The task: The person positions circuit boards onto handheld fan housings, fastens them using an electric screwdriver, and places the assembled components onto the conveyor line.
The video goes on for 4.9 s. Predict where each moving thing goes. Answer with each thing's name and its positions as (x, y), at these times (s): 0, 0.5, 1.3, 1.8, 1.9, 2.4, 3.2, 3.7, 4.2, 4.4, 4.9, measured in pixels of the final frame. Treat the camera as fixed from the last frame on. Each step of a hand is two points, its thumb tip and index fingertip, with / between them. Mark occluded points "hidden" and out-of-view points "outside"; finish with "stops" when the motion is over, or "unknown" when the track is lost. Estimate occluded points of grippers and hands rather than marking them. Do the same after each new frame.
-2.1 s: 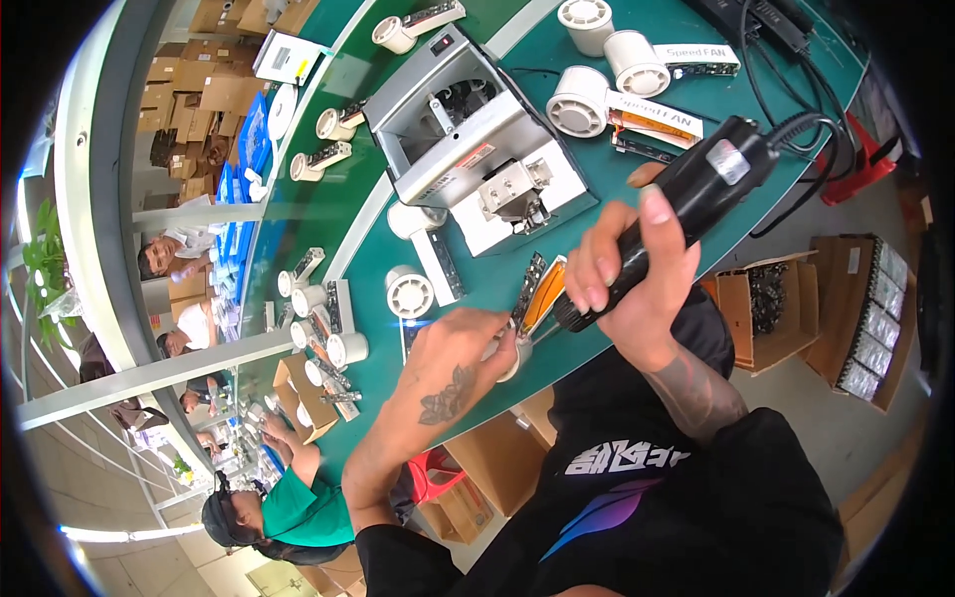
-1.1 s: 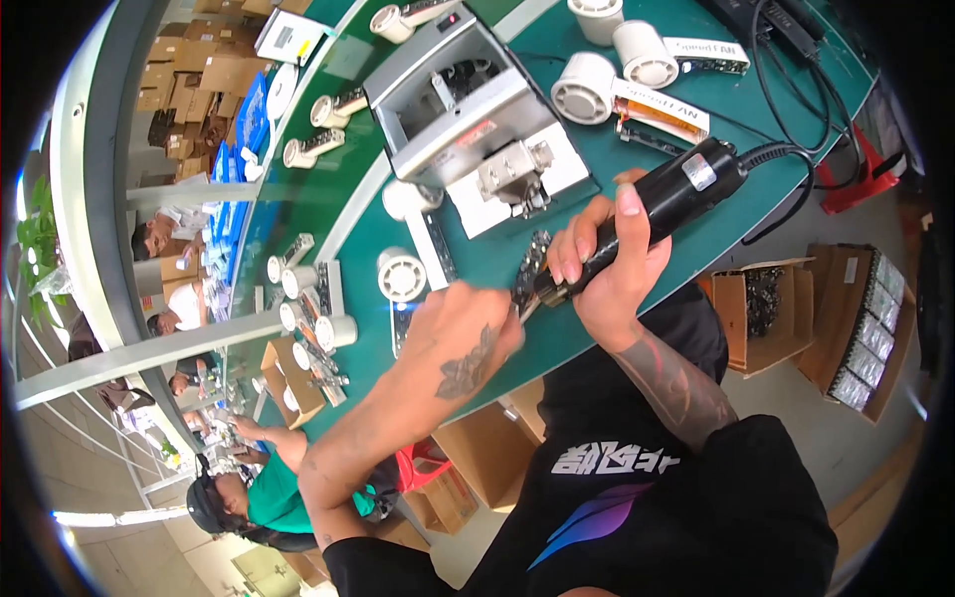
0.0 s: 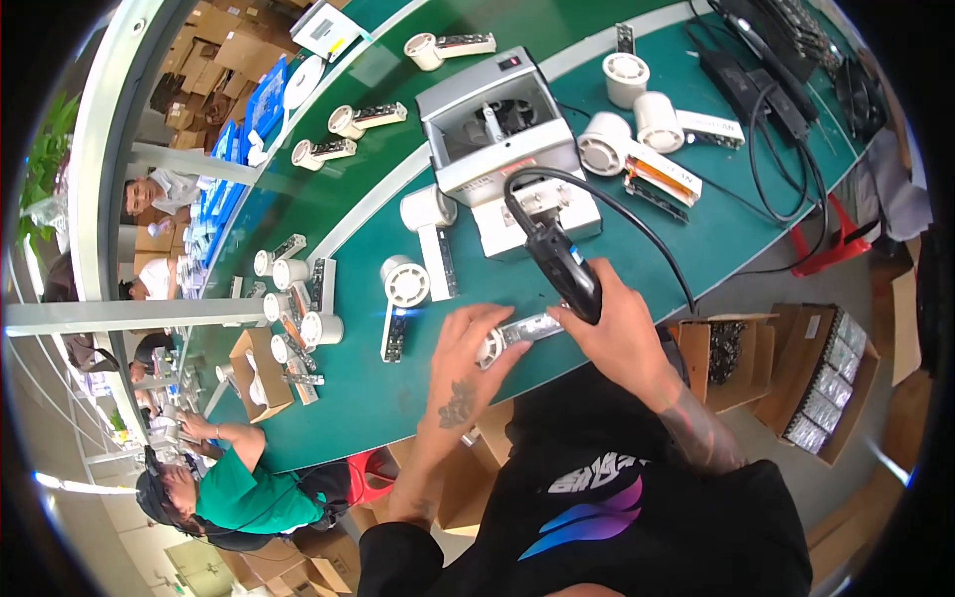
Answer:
black electric screwdriver: (566, 272) (590, 296) (594, 291) (789, 249) (661, 133) (572, 173) (708, 226) (481, 79) (550, 163) (557, 162) (570, 175)
white handheld fan housing with circuit board: (516, 334) (525, 341) (534, 339) (540, 326) (529, 315) (530, 311) stops
left hand: (518, 345)/(508, 317) (521, 360)/(517, 333) (524, 351)/(530, 324) (522, 348)/(557, 318) (514, 342)/(542, 309) (516, 341)/(537, 305) stops
right hand: (557, 313)/(582, 284) (571, 332)/(592, 302) (577, 328)/(612, 291) (856, 265)/(725, 122) (635, 180)/(578, 48) (511, 207)/(534, 134) (812, 389)/(642, 175) (423, 135)/(461, 61) (494, 210)/(517, 138) (507, 206)/(523, 140) (525, 211)/(536, 142)

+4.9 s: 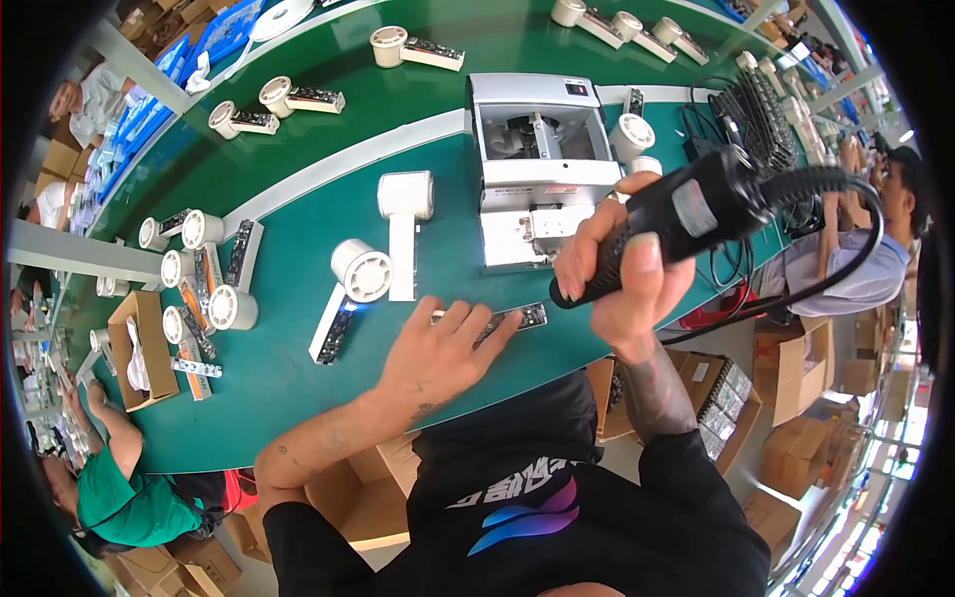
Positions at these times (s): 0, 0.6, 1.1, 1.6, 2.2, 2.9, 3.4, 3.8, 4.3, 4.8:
black electric screwdriver: (668, 224) (652, 232) (706, 191) (679, 238) (689, 250) (680, 292) (738, 228) (675, 213) (619, 230) (611, 245)
white handheld fan housing with circuit board: (498, 321) (500, 320) (509, 309) (510, 313) (509, 313) (514, 315) (522, 315) (505, 320) stops
left hand: (478, 345)/(511, 314) (484, 343)/(510, 312) (489, 336)/(518, 301) (488, 340)/(519, 305) (488, 340)/(520, 306) (493, 339)/(525, 306) (500, 341)/(530, 305) (470, 363)/(477, 290) (472, 360)/(468, 288) (469, 364)/(468, 289)
right hand: (644, 242)/(620, 178) (616, 260)/(603, 200) (720, 206)/(662, 108) (682, 254)/(637, 182) (695, 265)/(653, 203) (675, 325)/(655, 230) (781, 250)/(700, 133) (682, 224)/(633, 148) (585, 260)/(559, 164) (556, 276)/(550, 183)

